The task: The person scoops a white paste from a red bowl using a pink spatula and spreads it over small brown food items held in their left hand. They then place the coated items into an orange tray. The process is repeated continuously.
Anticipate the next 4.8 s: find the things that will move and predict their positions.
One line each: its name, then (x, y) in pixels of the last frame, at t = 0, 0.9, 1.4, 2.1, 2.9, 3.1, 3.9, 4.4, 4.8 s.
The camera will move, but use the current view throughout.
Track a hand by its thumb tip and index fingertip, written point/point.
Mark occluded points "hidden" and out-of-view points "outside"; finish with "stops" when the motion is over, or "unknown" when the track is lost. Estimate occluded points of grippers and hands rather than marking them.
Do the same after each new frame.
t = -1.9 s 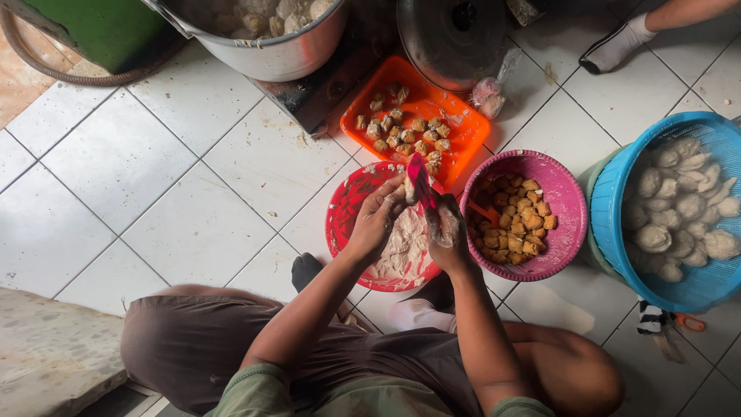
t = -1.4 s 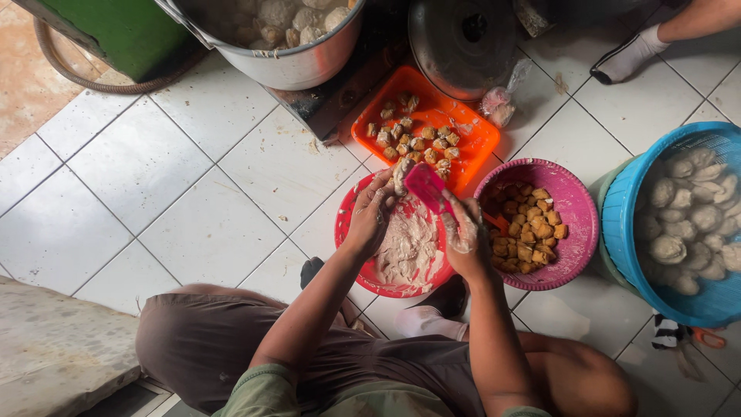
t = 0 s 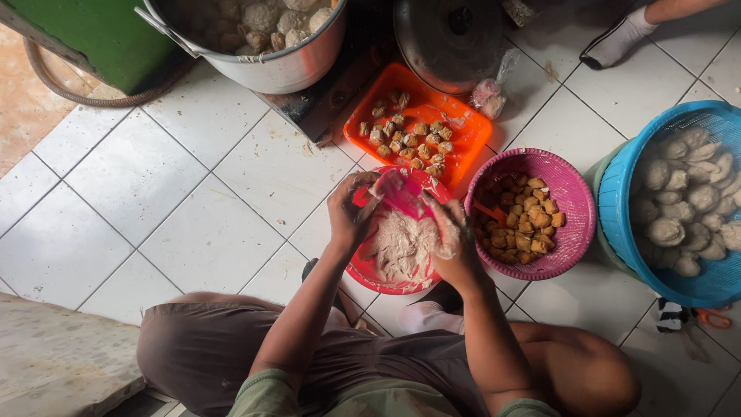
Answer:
pink spatula: (404, 195) (393, 200) (393, 210) (375, 231) (383, 207) (461, 168) (607, 214) (506, 212) (529, 205)
brown fried tofu piece: (376, 189) (365, 182) (371, 184) (358, 182) (360, 178) (351, 156) (366, 142) stops
left hand: (380, 194)/(374, 177) (372, 195)/(365, 172) (374, 191)/(370, 180) (363, 188)/(353, 177) (370, 184)/(360, 177) (357, 160)/(353, 155) (367, 153)/(367, 130) (396, 193)/(395, 175) (394, 197)/(396, 183)
right hand: (431, 226)/(425, 195) (432, 239)/(422, 196) (400, 235)/(382, 224) (389, 242)/(372, 225) (395, 227)/(382, 211) (454, 200)/(443, 185) (566, 197)/(564, 200) (490, 231)/(498, 228) (493, 216)/(503, 214)

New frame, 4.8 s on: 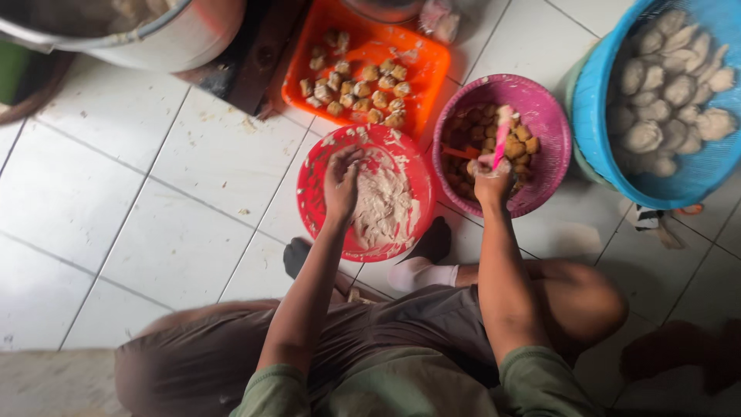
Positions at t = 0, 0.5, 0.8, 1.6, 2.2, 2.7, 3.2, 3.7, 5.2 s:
pink spatula: (501, 137) (387, 175) (369, 208) (343, 231) (366, 132) (399, 101) (394, 110) (404, 110) (373, 138)
brown fried tofu piece: hidden hidden hidden hidden hidden (373, 142) (381, 158) (368, 148) (341, 144)
left hand: (356, 159)/(355, 143) (308, 189)/(315, 186) (295, 228)/(304, 231) (302, 231)/(311, 225) (320, 150)/(318, 145) (375, 146)/(367, 135) (374, 158)/(376, 154) (363, 151)/(369, 150) (354, 150)/(349, 138)
right hand: (466, 156)/(475, 152) (386, 194)/(395, 176) (391, 223)/(385, 212) (351, 242)/(349, 232) (363, 173)/(364, 172) (382, 147)/(384, 144) (390, 157)/(387, 153) (400, 152)/(399, 151) (404, 154)/(403, 137)

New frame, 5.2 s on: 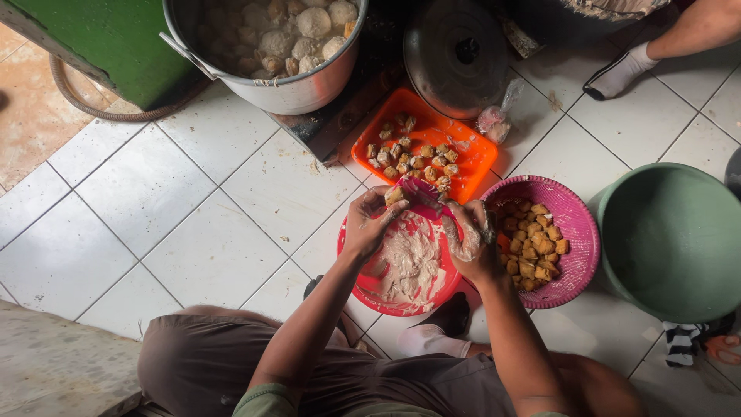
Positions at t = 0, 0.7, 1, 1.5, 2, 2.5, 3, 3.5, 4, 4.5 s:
pink spatula: (423, 198) (407, 208) (416, 214) (396, 230) (517, 183) (554, 232) (524, 234) (498, 191) (485, 205) (487, 199)
brown fried tofu piece: (395, 196) (376, 198) (389, 200) (377, 190) (383, 174) (391, 171) stops
left hand: (404, 204)/(401, 194) (381, 206)/(380, 186) (385, 207)/(382, 186) (381, 202)/(376, 186) (392, 170)/(380, 167) (392, 198)/(385, 183) (426, 236)/(426, 224) (445, 230)/(443, 218) (429, 223)/(431, 224) (424, 229)/(431, 230)
right hand: (446, 218)/(449, 203) (437, 228)/(437, 217) (436, 235)/(422, 226) (414, 245)/(399, 247) (503, 207)/(491, 204) (519, 233)/(522, 237) (502, 248)/(512, 248) (454, 220)/(459, 218) (438, 229)/(445, 224) (447, 229)/(448, 226)

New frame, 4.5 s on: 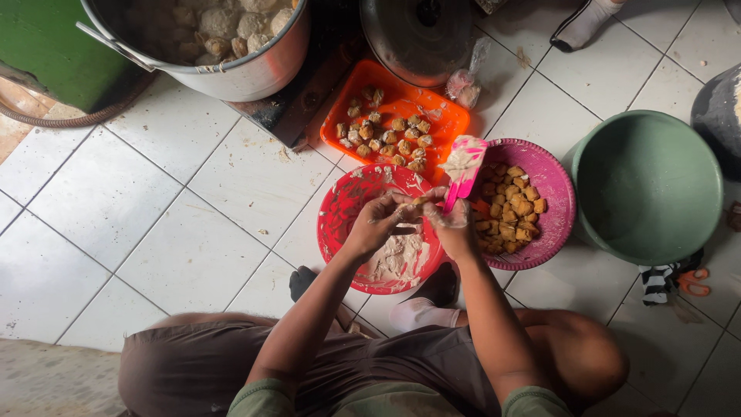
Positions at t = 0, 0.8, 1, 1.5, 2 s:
pink spatula: (462, 168) (408, 184) (408, 188) (426, 176) (403, 184)
brown fried tofu piece: (416, 205) (398, 194) (388, 187) (369, 170) (378, 173)
left hand: (403, 206)/(410, 206) (398, 199)/(396, 186) (383, 192)/(387, 177) (363, 180)/(365, 168) (367, 183)/(373, 169)
right hand: (424, 204)/(426, 200) (411, 211)/(417, 179) (423, 220)/(429, 177) (428, 207)/(426, 201) (423, 203)/(420, 204)

